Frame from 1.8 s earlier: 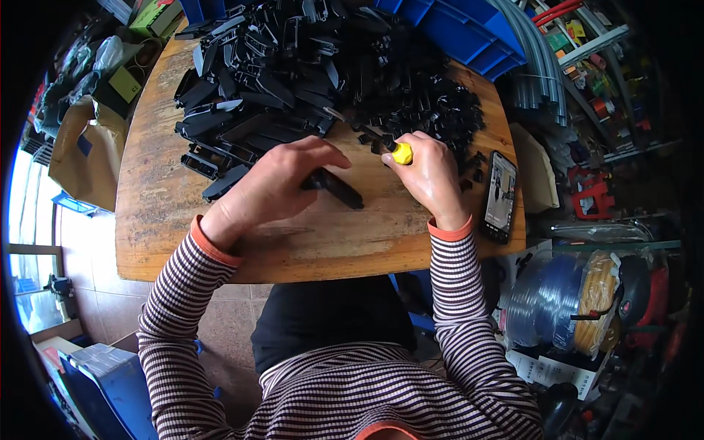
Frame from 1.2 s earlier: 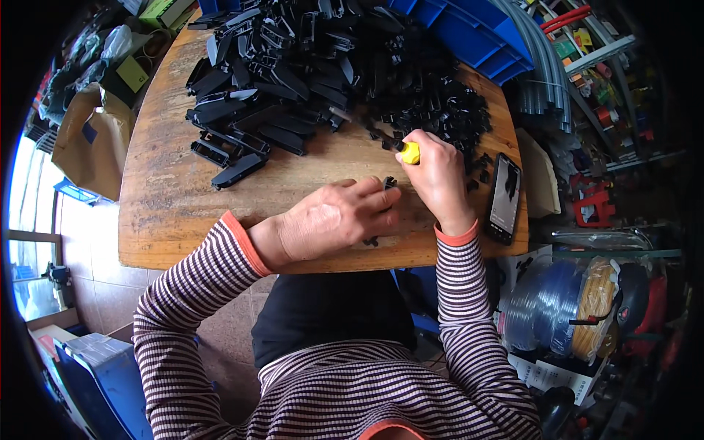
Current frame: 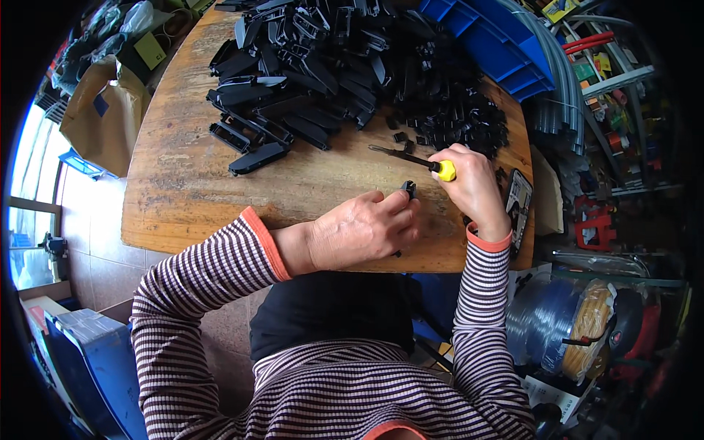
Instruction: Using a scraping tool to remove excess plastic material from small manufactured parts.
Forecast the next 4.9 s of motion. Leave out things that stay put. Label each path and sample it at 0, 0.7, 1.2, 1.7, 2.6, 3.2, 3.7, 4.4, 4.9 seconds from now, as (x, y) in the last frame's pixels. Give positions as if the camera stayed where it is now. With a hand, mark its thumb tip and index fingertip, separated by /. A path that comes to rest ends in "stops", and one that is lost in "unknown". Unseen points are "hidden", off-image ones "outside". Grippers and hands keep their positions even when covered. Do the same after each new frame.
yellow-handled scraping tool: (444, 170) (441, 197) (528, 182) (429, 149) (462, 175) (409, 176) (410, 174) (488, 125) (413, 135)
black plastic housing: (405, 214) (406, 218) (409, 217) (391, 224) hidden hidden hidden hidden hidden
black plastic housing: (257, 158) (257, 158) (257, 158) (257, 158) (257, 158) (257, 158) (257, 158) (257, 158) (259, 185)
left hand: (392, 234)/(410, 222) (391, 247)/(407, 232) (398, 249)/(411, 238) (386, 233)/(407, 222) (375, 204)/(386, 193) (380, 222)/(388, 212) (384, 222)/(389, 214) (391, 215)/(401, 204) (267, 200)/(276, 170)
right hand: (436, 172)/(438, 159) (423, 193)/(427, 181) (455, 161)/(462, 158) (413, 147)/(426, 143) (433, 165)/(442, 161) (404, 171)/(404, 162) (405, 173)/(407, 165) (452, 104)/(450, 114) (397, 136)/(411, 130)

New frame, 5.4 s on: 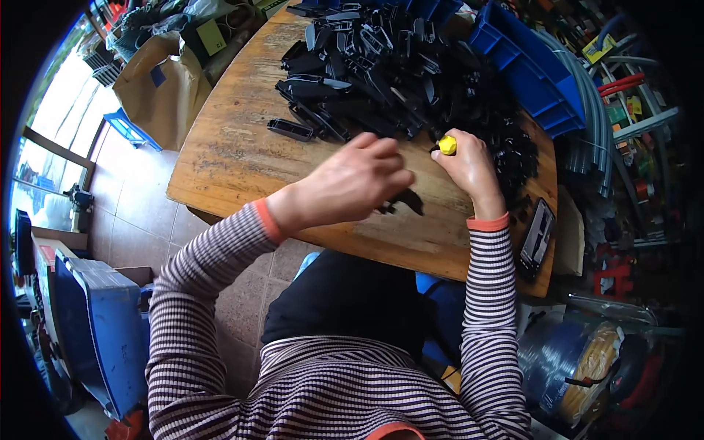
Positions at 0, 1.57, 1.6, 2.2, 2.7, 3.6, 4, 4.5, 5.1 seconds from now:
yellow-handled scraping tool: (447, 145) (454, 130) (479, 132) (460, 144) (442, 164) (549, 90) (555, 76) (452, 155) (452, 146)
black plastic housing: (400, 198) (409, 203) (411, 204) (418, 203) hidden hidden hidden hidden hidden
black plastic housing: (290, 130) (290, 130) (290, 130) (290, 130) (290, 130) (290, 130) (290, 130) (307, 129) (416, 193)
blue plastic bin: (530, 71) (530, 71) (530, 71) (530, 71) (530, 71) (514, 54) (508, 45) (514, 58) (514, 58)
left hand: (378, 187)/(401, 174) (406, 234)/(413, 220) (406, 233)/(414, 219) (407, 204)/(423, 197) (522, 5)/outside (468, 74)/(463, 77) (439, 13)/(449, 8) (295, 141)/(312, 124) (409, 196)/(433, 190)
right hand: (437, 148)/(446, 139) (428, 127)/(433, 132) (445, 120)/(447, 127) (448, 147)/(459, 143) (434, 163)/(438, 150) (535, 83)/(546, 80) (543, 68)/(546, 59) (442, 157)/(446, 149) (451, 146)/(449, 140)

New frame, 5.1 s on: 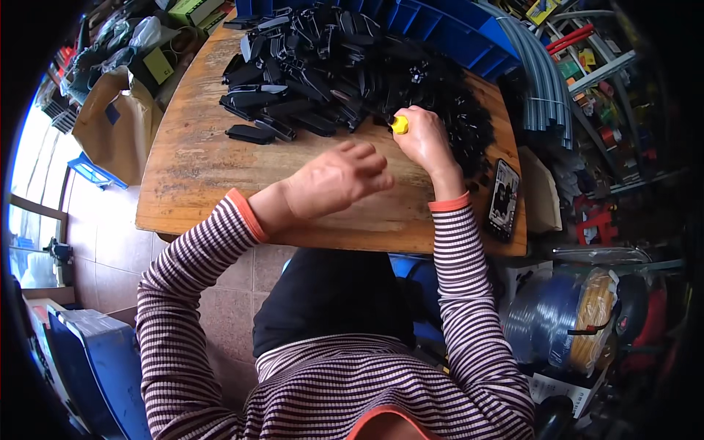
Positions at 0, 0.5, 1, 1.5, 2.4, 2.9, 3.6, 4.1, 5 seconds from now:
yellow-handled scraping tool: (399, 125) (401, 129) (401, 133) (403, 139) (409, 167) (410, 119) (418, 152) (410, 145) (416, 161)
black plastic housing: (368, 176) (372, 180) (379, 178) (340, 166) (384, 186) (385, 188) hidden hidden hidden
black plastic housing: (251, 134) (251, 134) (251, 134) (251, 134) (251, 134) (251, 134) (247, 132) (364, 191) (391, 190)
left hand: (363, 181)/(385, 170) (355, 209)/(379, 198) (359, 214)/(381, 201) (338, 196)/(360, 183) (370, 218)/(386, 200) (370, 219)/(385, 202) (246, 144)/(258, 122) (345, 217)/(359, 198) (383, 218)/(391, 200)
right hand: (399, 125)/(396, 120) (398, 131)/(397, 125) (392, 139)/(397, 126) (386, 141)/(396, 128) (395, 162)/(394, 152) (404, 103)/(404, 109) (404, 154)/(409, 146) (399, 151)/(405, 141) (402, 163)/(405, 154)

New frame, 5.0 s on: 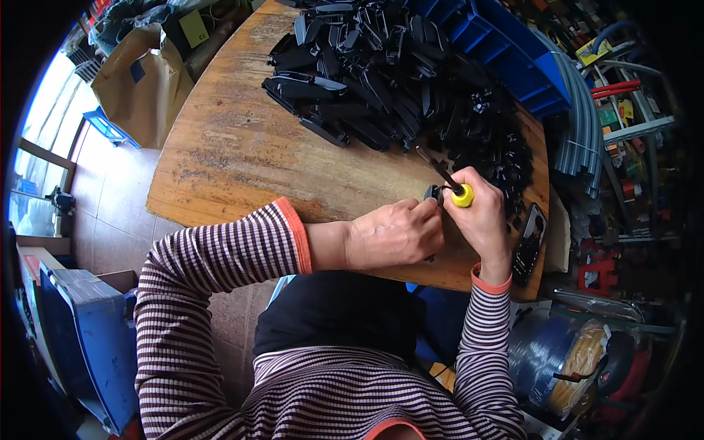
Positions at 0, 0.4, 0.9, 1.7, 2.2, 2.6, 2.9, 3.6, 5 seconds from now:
yellow-handled scraping tool: (462, 195) (454, 201) (478, 158) (486, 173) (479, 194) (474, 197) (479, 199) (458, 200) (524, 235)
black plastic housing: (431, 220) (430, 223) (429, 217) (429, 222) (417, 221) hidden hidden hidden hidden
black plastic housing: (323, 131) (323, 131) (323, 131) (323, 131) (323, 131) (337, 146) (397, 185) (409, 220) (467, 95)
left hand: (417, 246)/(428, 229) (414, 249)/(427, 231) (415, 246)/(426, 232) (414, 245)/(429, 230) (403, 223)/(417, 211) (318, 142)/(339, 126) (377, 180)/(393, 166) (390, 247)/(408, 220) (489, 103)/(492, 95)
right hand: (446, 194)/(453, 186) (443, 198)/(445, 188) (453, 149)/(453, 152) (456, 148)/(457, 158) (466, 192)/(471, 188) (463, 199)/(472, 194) (456, 193)/(467, 189) (439, 192)/(447, 186) (501, 217)/(503, 210)

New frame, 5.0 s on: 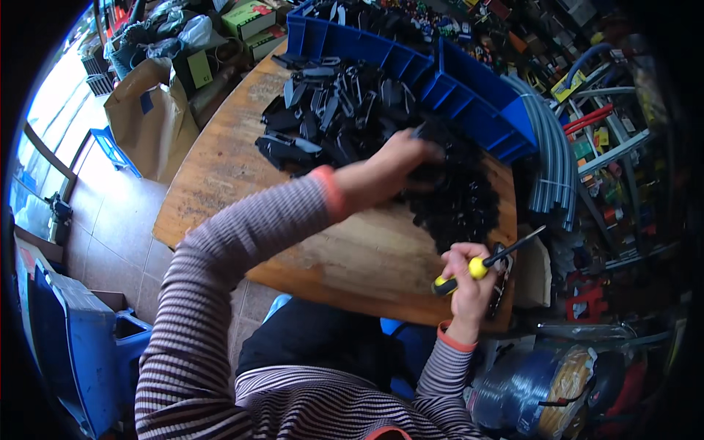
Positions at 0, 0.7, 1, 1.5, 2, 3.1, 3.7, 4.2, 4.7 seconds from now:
yellow-handled scraping tool: (477, 267) (480, 283) (455, 279) (439, 251) (417, 242) (403, 242) (414, 245) (421, 206) (453, 249)
black plastic housing: hidden hidden (404, 233) (387, 250) (386, 245) (392, 248) (391, 246) (391, 251) (408, 252)
left hand: (443, 154)/(446, 146) (422, 117)/(439, 103) (401, 243)/(411, 230) (364, 269)/(387, 264) (364, 274)/(382, 260) (379, 288)/(384, 277) (379, 283)/(386, 271) (377, 288)/(385, 275) (396, 253)/(410, 246)
right hand: (454, 254)/(457, 247) (463, 274)/(471, 268) (443, 278)/(453, 269) (424, 251)/(431, 246) (404, 236)/(412, 236) (402, 243)/(406, 232) (401, 242)/(403, 233) (401, 202)/(404, 205) (439, 245)/(449, 241)

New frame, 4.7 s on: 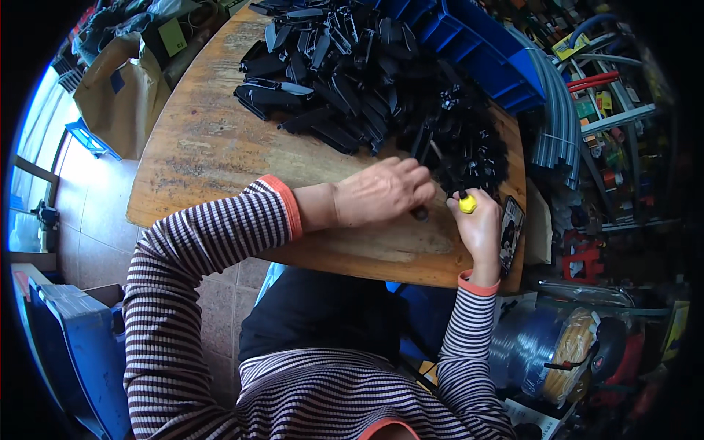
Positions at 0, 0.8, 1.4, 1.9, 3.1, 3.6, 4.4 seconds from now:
yellow-handled scraping tool: (466, 203) (460, 205) (452, 210) (444, 209) (443, 170) (450, 174) (453, 192)
black plastic housing: hidden (409, 218) (379, 224) (393, 225) (396, 224) hidden hidden
black plastic housing: hidden hidden hidden hidden hidden (381, 134) (390, 226)
left hand: (407, 208)/(421, 201) (389, 225)/(420, 210) (358, 239)/(376, 212) (371, 247)/(393, 233) (381, 222)/(394, 214) (367, 125)/(387, 118) (390, 252)/(407, 242)
right hand: (452, 199)/(462, 195) (435, 207)/(441, 198) (427, 202)/(434, 198) (420, 198)/(426, 196) (440, 162)/(445, 155) (435, 175)/(445, 167) (431, 182)/(442, 182)

